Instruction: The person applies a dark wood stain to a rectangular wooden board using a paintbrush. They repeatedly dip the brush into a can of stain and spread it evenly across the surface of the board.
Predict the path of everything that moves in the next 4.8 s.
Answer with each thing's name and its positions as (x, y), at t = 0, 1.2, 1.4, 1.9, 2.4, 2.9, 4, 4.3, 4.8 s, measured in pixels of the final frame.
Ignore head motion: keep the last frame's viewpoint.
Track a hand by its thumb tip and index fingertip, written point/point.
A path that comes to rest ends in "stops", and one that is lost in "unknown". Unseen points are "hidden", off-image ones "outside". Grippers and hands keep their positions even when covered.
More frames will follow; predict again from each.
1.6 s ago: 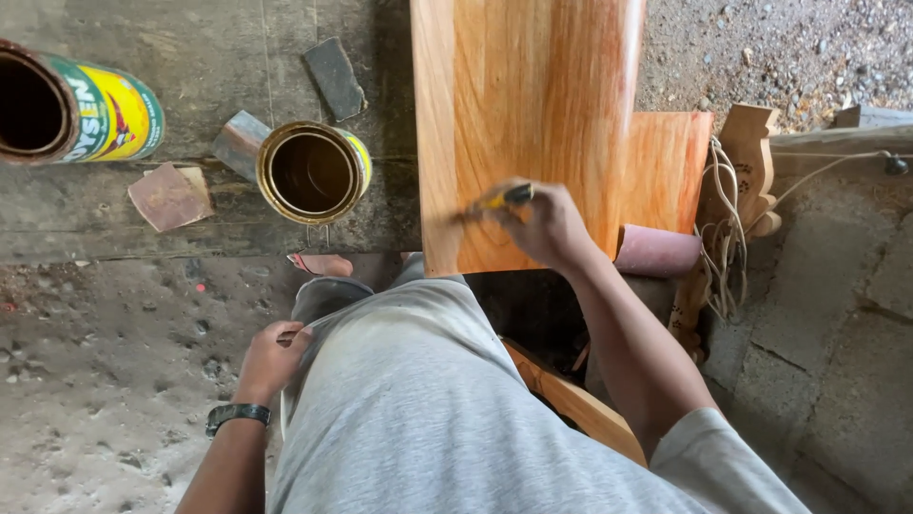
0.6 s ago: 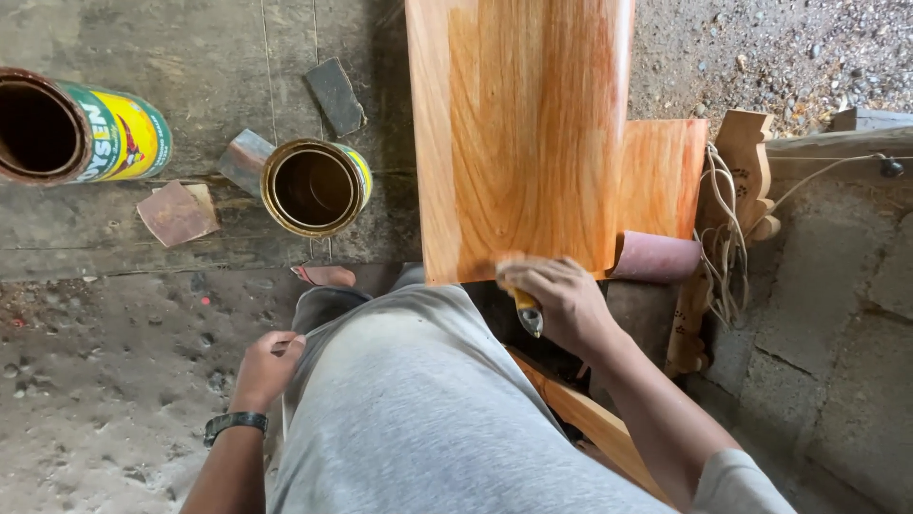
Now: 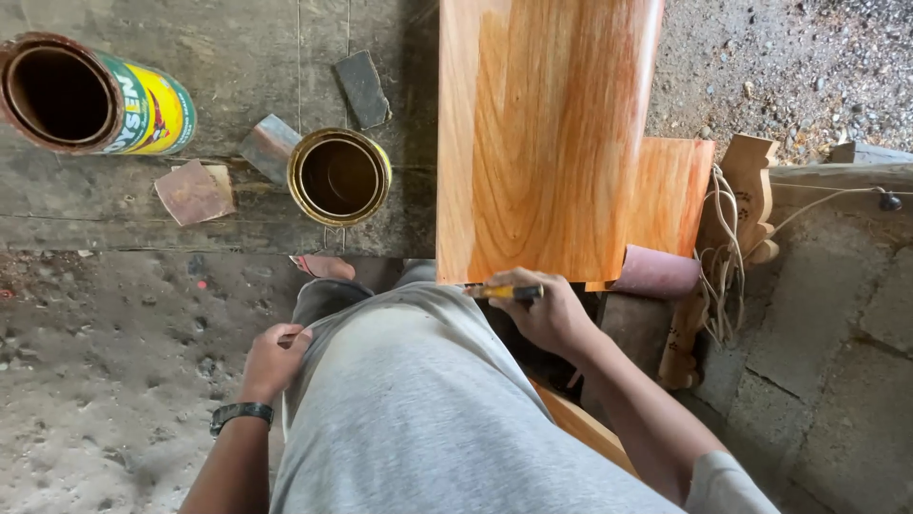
yellow-handled paintbrush: (498, 291) (460, 278) (467, 257) (480, 283) (492, 259) (486, 257) (471, 9) outside (471, 21)
left hand: (309, 329)/(299, 326) (306, 338)/(299, 335) (308, 338)/(301, 335) (307, 337)/(300, 335) (308, 333)/(299, 331) (308, 336)/(301, 333) (328, 271)/(272, 235) (312, 287)/(263, 262) (308, 279)/(263, 257)
right hand: (491, 300)/(490, 286) (456, 284)/(453, 271) (459, 268)/(454, 257) (471, 282)/(469, 271) (483, 268)/(480, 255) (477, 262)/(478, 252) (468, 7)/outside outside (468, 8)/outside

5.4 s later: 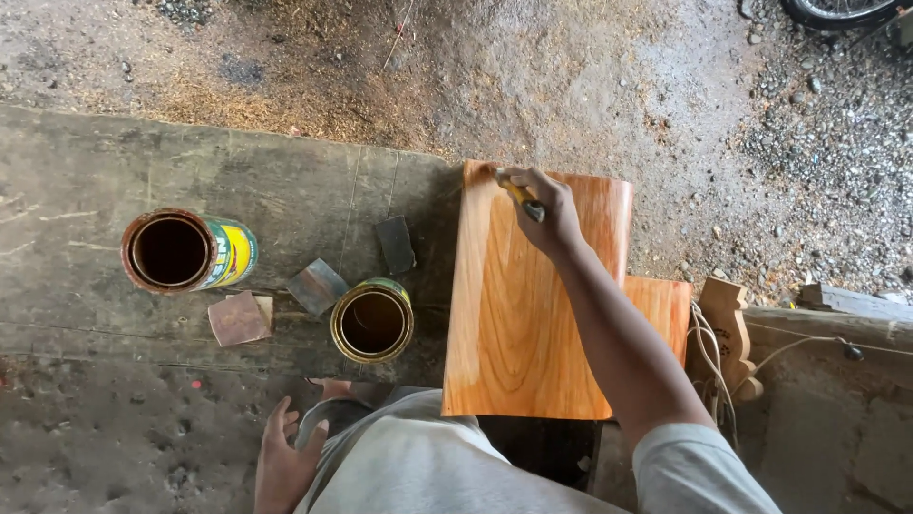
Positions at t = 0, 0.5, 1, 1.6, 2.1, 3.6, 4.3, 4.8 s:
yellow-handled paintbrush: (515, 191) (521, 213) (527, 203) (498, 204) (493, 204) (562, 251) (455, 265) (528, 231)
small gold-rimmed stain can: (372, 321) (372, 321) (372, 321) (372, 321) (372, 321) (379, 315) (411, 302) (375, 317)
left hand: (321, 417)/(285, 399) (316, 432)/(279, 412) (317, 446)/(291, 431) (305, 446)/(283, 441) (299, 445)/(279, 441) (413, 348)/(346, 283) (429, 332)/(378, 271) (407, 346)/(344, 291)
right hand: (511, 190)/(510, 185) (522, 204)/(511, 196) (523, 199)/(521, 197) (507, 203)/(491, 185) (489, 203)/(481, 191) (541, 260)/(553, 246) (438, 277)/(445, 267) (512, 229)/(511, 220)

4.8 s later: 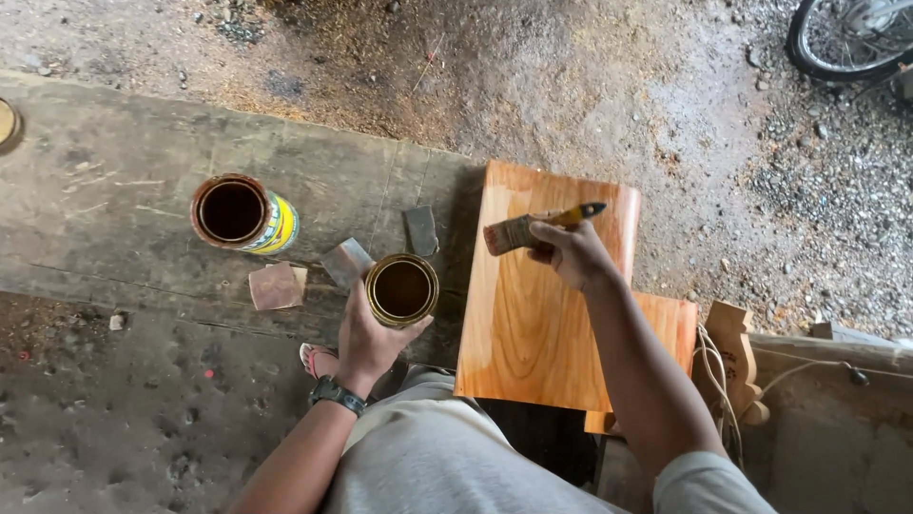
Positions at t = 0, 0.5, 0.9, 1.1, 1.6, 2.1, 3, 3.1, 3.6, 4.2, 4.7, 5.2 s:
yellow-handled paintbrush: (545, 226) (440, 264) (436, 260) (465, 243) (495, 241) (504, 299) (487, 368) (498, 303) (482, 407) (510, 162) (499, 197) (473, 415)
small gold-rimmed stain can: (402, 290) (407, 289) (426, 292) (424, 293) (421, 291) stops
left hand: (429, 319)/(376, 265) (434, 312)/(380, 255) (445, 317)/(401, 260) (445, 316)/(398, 261) (443, 316)/(396, 261) (381, 358)/(325, 312) (320, 447)/(304, 450) (324, 445)/(307, 448) (321, 444)/(315, 451) (318, 452)/(300, 454) (316, 448)/(297, 449) (321, 443)/(302, 444)
right hand: (531, 223)/(530, 216) (429, 279)/(425, 261) (431, 277)/(431, 267) (454, 263)/(452, 249) (482, 256)/(481, 244) (504, 298)/(494, 289) (483, 367)/(472, 364) (490, 306)/(475, 309) (482, 398)/(471, 393) (500, 170)/(498, 166) (500, 204)/(487, 194) (471, 412)/(458, 394)

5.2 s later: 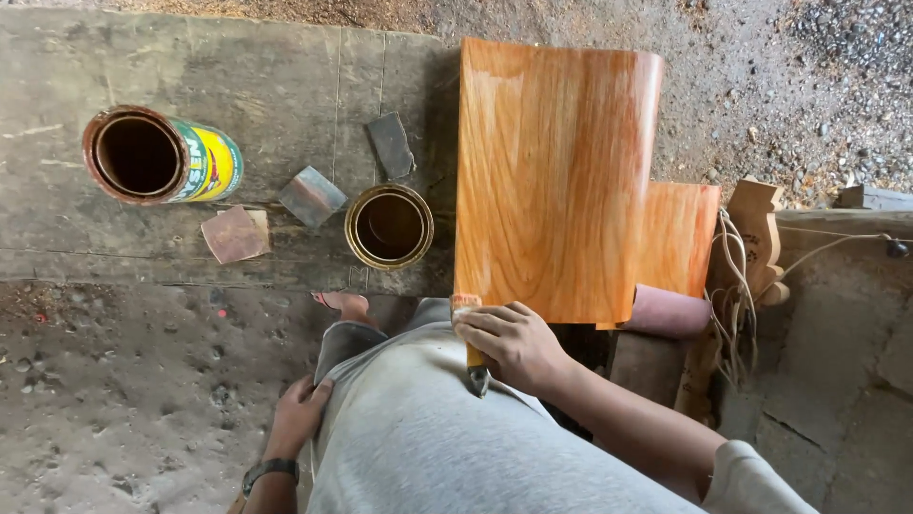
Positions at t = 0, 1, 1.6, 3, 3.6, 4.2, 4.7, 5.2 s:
yellow-handled paintbrush: (474, 347) (497, 224) (500, 123) (512, 89) (489, 66) (484, 322) (490, 265) (496, 14)
left hand: (329, 379)/(314, 378) (329, 386)/(316, 387) (328, 389)/(310, 387) (327, 388)/(326, 404) (324, 391)/(314, 393) (332, 376)/(316, 370) (331, 376)/(320, 377) (322, 394)/(305, 392)
right hand: (471, 344)/(454, 327) (498, 223)/(482, 235) (497, 127)/(488, 111) (505, 102)/(498, 97) (486, 70)/(481, 52) (476, 317)/(467, 306) (479, 272)/(464, 269) (486, 29)/(481, 24)

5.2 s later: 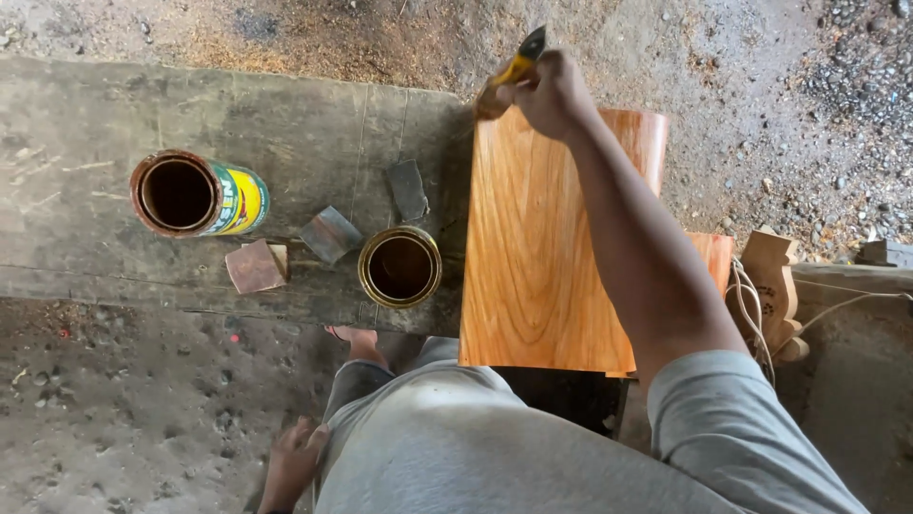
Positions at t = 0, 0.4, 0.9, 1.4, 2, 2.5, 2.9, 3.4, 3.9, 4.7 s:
yellow-handled paintbrush: (511, 76) (510, 170) (508, 391) (512, 274) (537, 95) (528, 345) (531, 281) (553, 64) (542, 244) (544, 224)
left hand: (325, 426)/(308, 423) (327, 420)/(309, 419) (339, 395)/(320, 386) (333, 412)/(324, 413) (323, 425)/(308, 419) (339, 392)/(321, 388) (342, 392)/(328, 391) (335, 419)/(321, 419) (335, 405)/(319, 403) (332, 401)/(321, 399)
right hand: (502, 88)/(497, 84) (517, 170)/(504, 154) (510, 388)/(493, 374) (516, 275)/(502, 275) (534, 95)/(532, 85) (535, 332)/(517, 330) (529, 284)/(518, 286) (540, 79)/(538, 69) (560, 255)/(533, 231) (543, 226)/(535, 230)

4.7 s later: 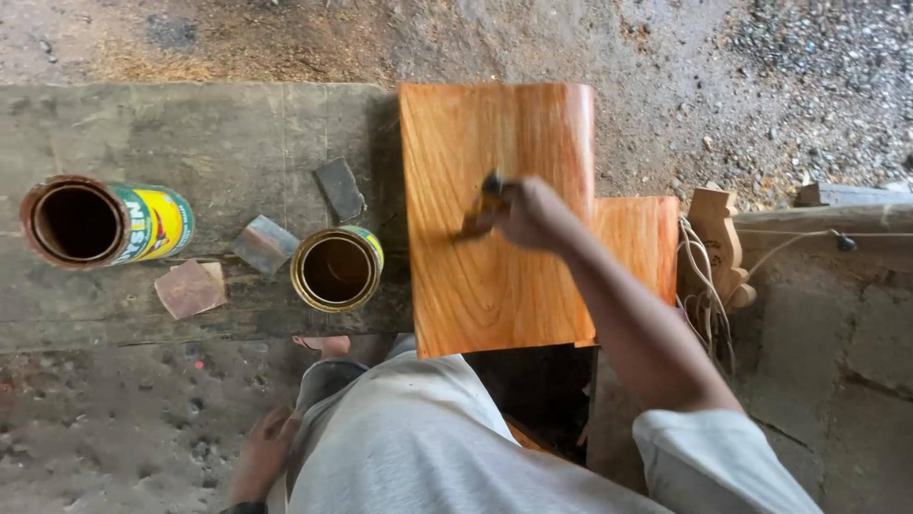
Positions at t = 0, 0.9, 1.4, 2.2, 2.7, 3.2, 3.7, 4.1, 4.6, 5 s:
yellow-handled paintbrush: (482, 208) (507, 254) (524, 344) (500, 86) (509, 388) (424, 276) (390, 280) (477, 299) (555, 368) (636, 310)
small gold-rimmed stain can: (337, 268) (337, 268) (337, 268) (337, 268) (337, 268) (337, 268) (342, 268) (344, 268) (318, 284) (330, 321)
left hand: (297, 415)/(288, 414) (304, 413)/(290, 417) (321, 378)/(302, 378) (295, 445)/(288, 449) (304, 403)/(295, 402) (356, 332)/(257, 275) (372, 297)/(313, 233) (370, 304)/(323, 227) (359, 316)/(302, 241) (379, 347)/(295, 287)
right hand: (481, 211)/(475, 216) (522, 258)/(499, 247) (525, 345)/(514, 345) (500, 92)/(494, 82) (508, 383)/(494, 379) (411, 284)/(410, 265) (381, 283)/(381, 284) (462, 302)/(463, 292) (546, 364)/(546, 364) (619, 309)/(620, 295)

